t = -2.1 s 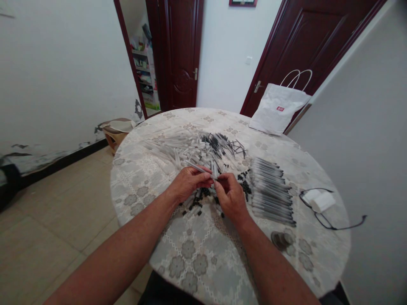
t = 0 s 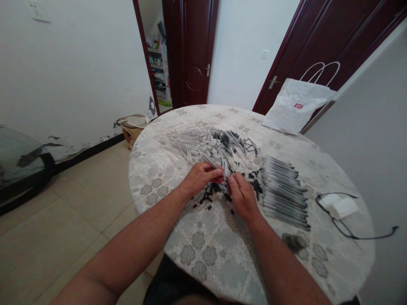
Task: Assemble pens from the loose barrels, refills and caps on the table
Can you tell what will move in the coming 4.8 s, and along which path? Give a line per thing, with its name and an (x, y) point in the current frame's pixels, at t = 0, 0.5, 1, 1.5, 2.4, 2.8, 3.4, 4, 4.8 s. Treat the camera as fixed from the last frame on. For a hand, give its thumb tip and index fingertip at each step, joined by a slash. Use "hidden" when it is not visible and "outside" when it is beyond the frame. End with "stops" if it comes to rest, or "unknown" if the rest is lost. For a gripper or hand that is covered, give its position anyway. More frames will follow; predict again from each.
translucent gel pen: (214, 167) (219, 166) (219, 167) (219, 167) (213, 172) (212, 171) (208, 172) (209, 172) (251, 185)
small black pen end cap: hidden hidden (185, 195) (184, 189) (196, 160) (195, 160) hidden hidden hidden
left hand: (224, 172)/(223, 171) (204, 173)/(204, 173) (183, 198)/(186, 193) (183, 196)/(186, 192) (194, 162)/(197, 160) (194, 162)/(195, 160) (197, 160)/(199, 157) (199, 161)/(200, 159) (208, 174)/(207, 171)
right hand: (230, 179)/(227, 185) (232, 179)/(229, 175) (232, 179)/(230, 176) (232, 180)/(229, 176) (226, 183)/(223, 180) (226, 184)/(222, 181) (220, 187)/(215, 179) (220, 183)/(216, 184) (273, 194)/(270, 194)

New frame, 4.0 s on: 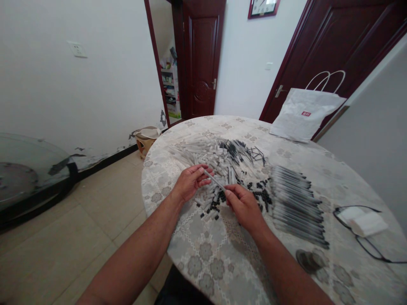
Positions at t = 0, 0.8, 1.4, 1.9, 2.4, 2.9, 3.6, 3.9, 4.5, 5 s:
translucent gel pen: (216, 180) (258, 194) (292, 204) (292, 198) hidden hidden hidden hidden hidden hidden
translucent pen barrel: hidden hidden hidden hidden hidden (218, 185) (209, 177) stops
left hand: (206, 169)/(207, 168) (214, 182)/(214, 179) (212, 185)/(212, 181) (211, 185)/(212, 182) (211, 185)/(213, 183) (218, 188)/(218, 184) (213, 179)/(213, 183) stops
right hand: (226, 192)/(223, 192) (282, 204)/(278, 204) (311, 213)/(307, 210) (302, 202)/(300, 201) (233, 192)/(238, 193) (228, 196)/(228, 197) (241, 188)/(239, 183) stops

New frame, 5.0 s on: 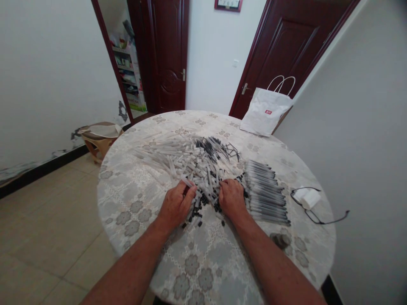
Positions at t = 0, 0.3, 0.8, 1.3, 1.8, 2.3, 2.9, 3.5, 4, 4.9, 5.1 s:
translucent pen barrel: (189, 184) (189, 184) (195, 158) (198, 166) (194, 163) (195, 162) (195, 163) (215, 174) (205, 164) (201, 163) (202, 163)
left hand: (194, 188)/(194, 189) (196, 189)/(196, 191) (203, 158)/(202, 165) (206, 166)/(205, 170) (198, 160)/(197, 164) (196, 158)/(195, 162) (195, 157)/(195, 163) (217, 171)/(215, 173) (201, 161)/(204, 164) stops
right hand: (222, 189)/(220, 185) (223, 191)/(219, 187) (223, 186)/(222, 185) (221, 185)/(223, 184) (230, 182)/(229, 183) (238, 178)/(234, 176) (237, 180)/(235, 178) (228, 184)/(227, 182) (222, 189)/(222, 190) (205, 217)/(204, 218) (206, 214)/(205, 215)

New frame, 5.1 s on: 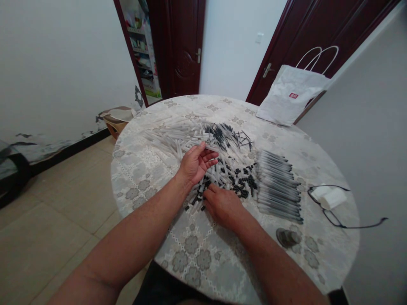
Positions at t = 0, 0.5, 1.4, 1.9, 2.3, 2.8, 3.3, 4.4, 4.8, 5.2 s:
translucent pen barrel: (207, 147) (218, 155) (220, 158) (221, 159) (220, 160) (219, 160) (220, 160) (215, 163) (218, 162) (231, 156)
small black pen tip cap: (205, 194) (233, 166) (233, 166) hidden hidden hidden hidden hidden hidden hidden
left hand: (206, 142)/(207, 148) (219, 152)/(218, 154) (223, 156)/(220, 155) (224, 156)/(220, 157) (225, 157)/(222, 158) (225, 158)/(221, 159) (224, 157)/(221, 159) (217, 165)/(216, 169) (189, 207)/(190, 202) (203, 211)/(205, 207)
right hand: (208, 199)/(207, 200) (236, 168)/(237, 166) (235, 169)/(236, 165) (240, 168)/(234, 171) (238, 169)/(232, 178) (239, 170)/(233, 178) (237, 170)/(233, 177) (230, 176)/(226, 173) (229, 176)/(227, 172) (241, 171)/(238, 167)

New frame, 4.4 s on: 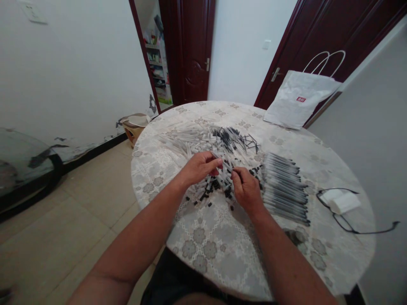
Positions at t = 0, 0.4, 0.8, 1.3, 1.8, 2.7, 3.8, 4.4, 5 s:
translucent pen barrel: (221, 163) (223, 162) (236, 156) (235, 159) (224, 159) (220, 161) (216, 166) (222, 168) (283, 179)
small black pen end cap: hidden hidden hidden (218, 191) (207, 154) (203, 153) hidden hidden hidden
left hand: (222, 164)/(221, 167) (197, 201)/(198, 197) (209, 206)/(211, 203) (217, 197)/(221, 192) (209, 154)/(209, 158) (205, 154)/(204, 154) (206, 155)/(206, 156) (210, 156)/(211, 158) (211, 159)/(210, 161)
right hand: (234, 174)/(231, 172) (234, 175)/(232, 172) (245, 170)/(243, 166) (243, 171)/(241, 167) (239, 173)/(235, 171) (236, 174)/(234, 172) (227, 176)/(227, 180) (236, 179)/(235, 180) (301, 186)/(298, 184)

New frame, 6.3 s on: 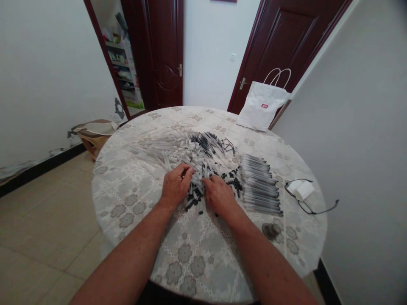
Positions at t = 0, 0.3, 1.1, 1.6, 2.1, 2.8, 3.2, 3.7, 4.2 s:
translucent pen barrel: hidden (191, 170) (183, 167) (183, 168) (175, 165) (174, 166) (184, 166) (194, 177) (186, 169)
black ink refill: hidden hidden hidden (209, 174) (202, 171) (201, 174) (204, 172) (198, 179) hidden
left hand: (192, 171)/(194, 171) (194, 172)/(195, 173) (185, 162)/(185, 167) (185, 163)/(183, 166) (176, 159)/(174, 164) (174, 159)/(173, 164) (184, 162)/(182, 166) (198, 174)/(195, 174) (184, 165)/(185, 168)
right hand: (209, 189)/(204, 185) (209, 189)/(208, 187) (206, 190)/(205, 184) (215, 185)/(211, 183) (215, 182)/(209, 178) (217, 183)/(210, 181) (218, 177)/(216, 173) (212, 184)/(212, 181) (205, 207)/(204, 207)

